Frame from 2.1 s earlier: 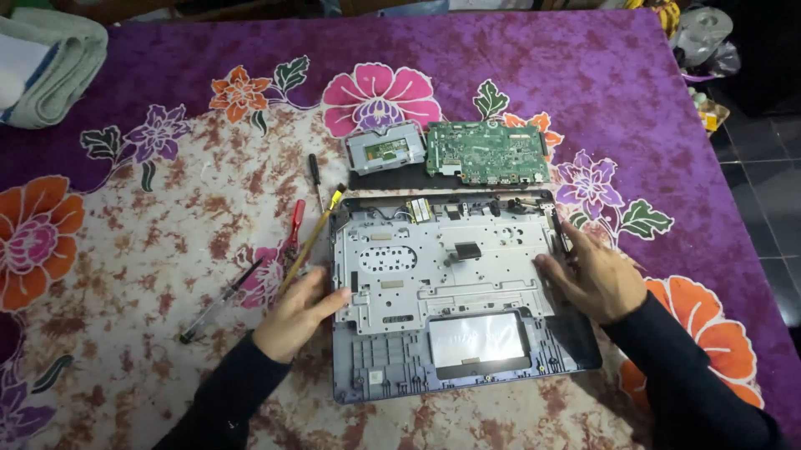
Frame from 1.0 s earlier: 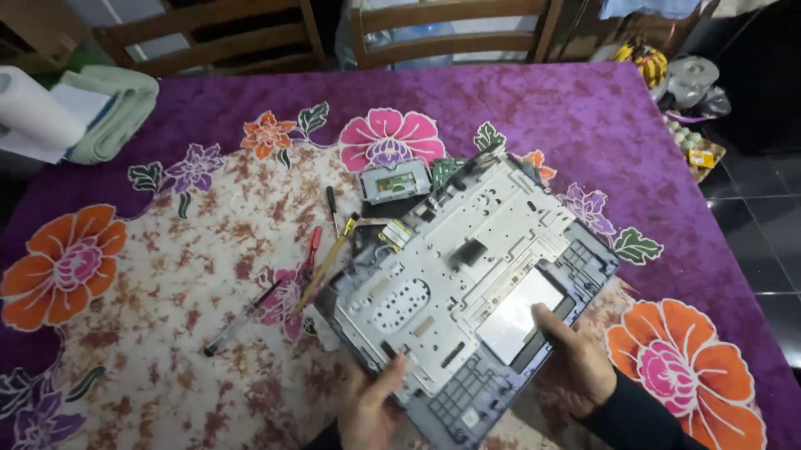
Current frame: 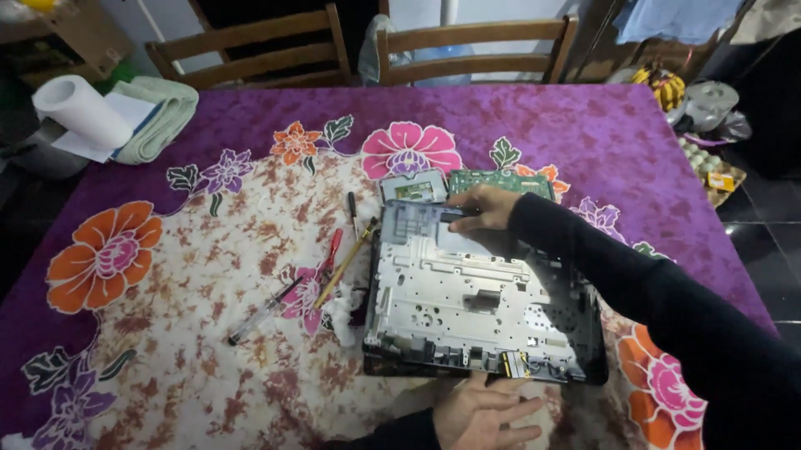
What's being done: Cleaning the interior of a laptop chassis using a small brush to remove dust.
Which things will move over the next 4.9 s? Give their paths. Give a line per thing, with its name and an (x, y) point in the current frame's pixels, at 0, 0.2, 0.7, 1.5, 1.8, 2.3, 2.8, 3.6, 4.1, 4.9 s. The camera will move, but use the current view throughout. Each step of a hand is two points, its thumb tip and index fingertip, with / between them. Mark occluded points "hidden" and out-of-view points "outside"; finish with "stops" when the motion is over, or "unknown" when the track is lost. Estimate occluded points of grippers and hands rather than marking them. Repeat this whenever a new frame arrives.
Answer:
gray laptop chassis with metal plate: (482, 285) (478, 288) (474, 288) stops
left hand: (517, 392)/(482, 380) (513, 391)/(538, 376) (503, 395)/(488, 373) (426, 301)/(426, 259) (433, 311)/(426, 264) (370, 276)/(363, 264) (375, 275)/(365, 272) (368, 277)/(361, 269) (367, 272)/(366, 268) (369, 283)/(365, 269)
right hand: (453, 228)/(442, 220) (442, 231)/(433, 220) (439, 234)/(431, 218) (491, 285)/(480, 269) (489, 319)/(479, 274) (501, 294)/(475, 272) (496, 287)/(472, 274) (470, 262)/(453, 249) (414, 273)/(427, 268) (416, 269)/(426, 266)

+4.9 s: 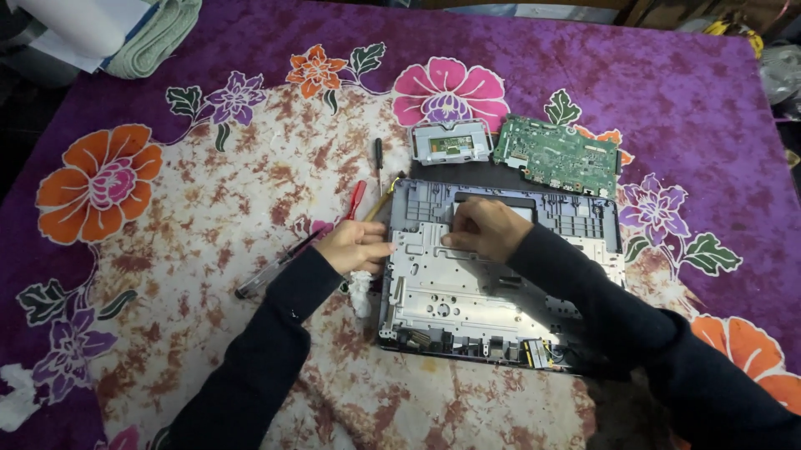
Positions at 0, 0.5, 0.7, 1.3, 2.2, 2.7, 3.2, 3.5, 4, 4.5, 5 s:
right hand: (447, 240)/(458, 237) (448, 244)/(456, 236) (448, 245)/(454, 233) (450, 245)/(454, 233) (418, 257)/(408, 245) (419, 256)/(415, 249) (422, 262)/(408, 244) (420, 265)/(403, 243) (401, 245)/(400, 240) (401, 243)/(400, 242) (399, 256)/(402, 241)

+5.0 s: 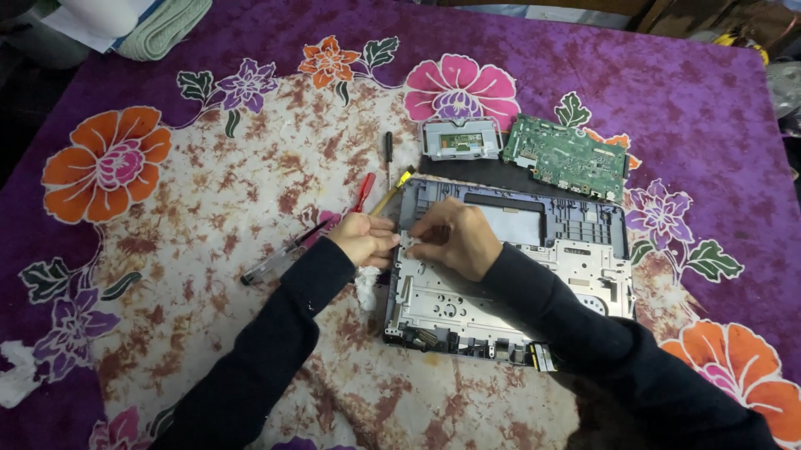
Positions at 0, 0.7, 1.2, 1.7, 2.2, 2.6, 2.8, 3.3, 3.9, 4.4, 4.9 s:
left hand: (401, 240)/(399, 227) (401, 236)/(398, 225) (403, 233)/(397, 225) (404, 233)/(396, 223) (402, 234)/(395, 225) (407, 255)/(395, 228) (405, 257)/(395, 231) (405, 230)/(398, 226) (409, 232)/(407, 227) (409, 231)/(406, 227) (412, 248)/(396, 228)
right hand: (410, 249)/(413, 234) (412, 236)/(414, 225) (411, 240)/(410, 232) (409, 239)/(405, 220) (410, 242)/(410, 231) (408, 244)/(405, 235) (406, 244)/(405, 237) (408, 246)/(410, 237) (415, 248)/(416, 241) (415, 248)/(416, 241) (411, 249)/(420, 235)

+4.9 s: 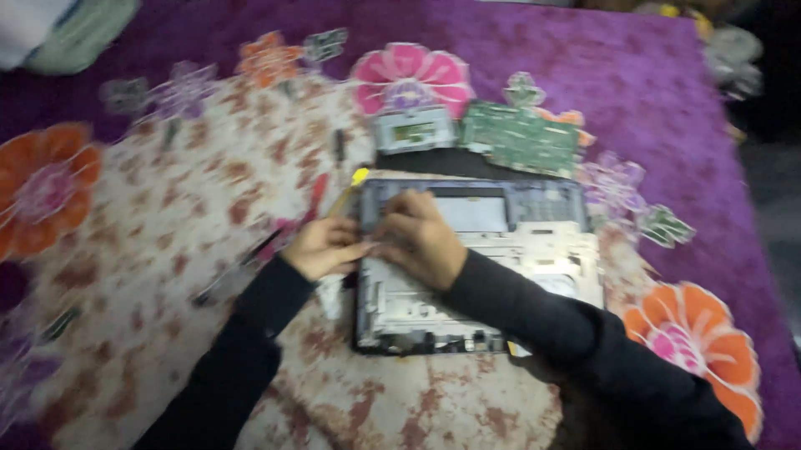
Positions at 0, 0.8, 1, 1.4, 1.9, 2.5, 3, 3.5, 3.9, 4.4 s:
small wooden-handled brush: (340, 204) (340, 204) (340, 204) (340, 204) (340, 204) (340, 204) (329, 225) (386, 268) (398, 294) (404, 312)
left hand: (373, 249)/(357, 230) (362, 236)/(346, 221) (382, 263)/(348, 219) (378, 268)/(348, 220) (395, 259)/(385, 219) (479, 359)/(472, 324) (474, 356)/(467, 329) (464, 356)/(463, 321) (465, 350)/(479, 326) (475, 346)/(483, 320)
right hand: (367, 252)/(375, 236) (583, 257)/(582, 216) (575, 258)/(578, 232) (580, 266)/(584, 240) (578, 262)/(583, 237) (504, 226)/(501, 196) (295, 267)/(302, 223) (374, 274)/(368, 279) (393, 298)/(378, 309) (395, 316)/(393, 329)

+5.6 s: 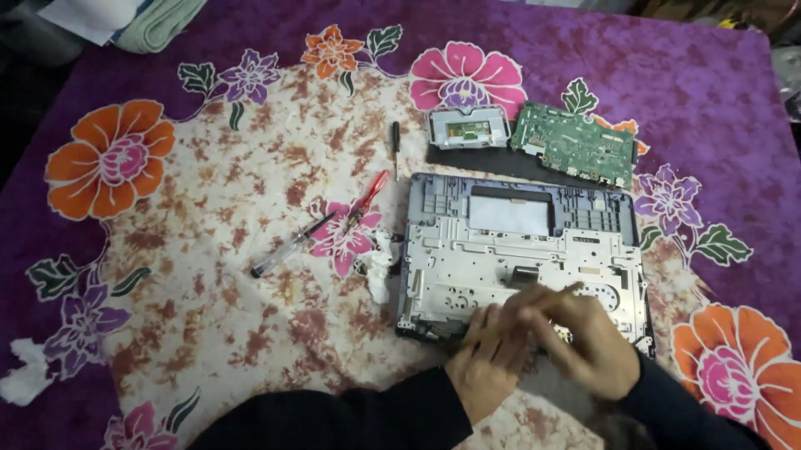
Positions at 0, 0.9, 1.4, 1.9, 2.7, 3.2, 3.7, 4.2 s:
small wooden-handled brush: (528, 307) (547, 281) (589, 284) (622, 290) (651, 303) (660, 322) (685, 326) (720, 315)
left hand: (521, 348)/(534, 321) (519, 350)/(523, 316) (522, 344)/(522, 320) (507, 345)/(521, 319) (526, 345)/(539, 335) (510, 342)/(535, 332) (512, 343)/(538, 333) (508, 351)/(541, 337)
right hand: (525, 315)/(514, 327) (559, 277)/(543, 281) (599, 283)/(589, 286) (636, 291)/(618, 307) (667, 304)/(645, 311) (669, 327)/(650, 334) (705, 332)/(678, 334) (745, 320)/(717, 335)

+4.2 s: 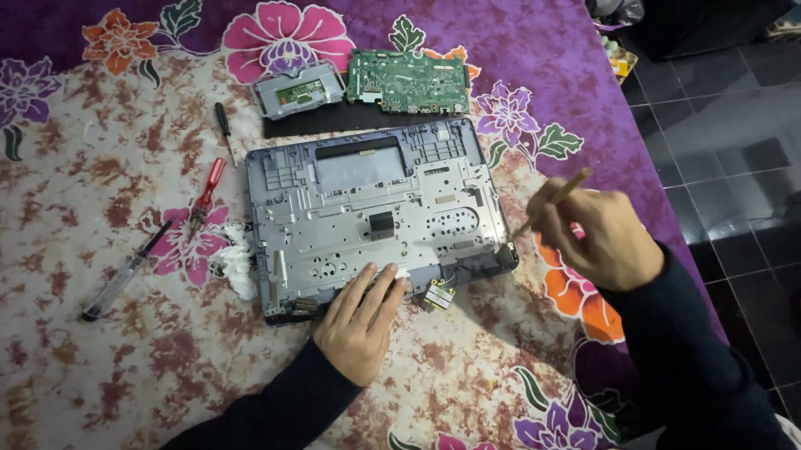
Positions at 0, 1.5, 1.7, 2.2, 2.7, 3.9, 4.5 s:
small wooden-handled brush: (543, 209) (512, 172) (509, 156) (487, 125) (493, 144) (498, 140) (468, 152)
left hand: (380, 305)/(403, 281) (415, 301)/(397, 231) (415, 301)/(396, 233) (412, 301)/(401, 239) (262, 210)/(214, 187) (281, 194)/(263, 182) (336, 241)/(325, 207)
right hand: (547, 206)/(539, 227) (508, 168)/(508, 185) (506, 152)/(495, 165) (486, 101)/(476, 133) (530, 126)/(497, 132) (528, 117)/(497, 122) (454, 149)/(440, 157)

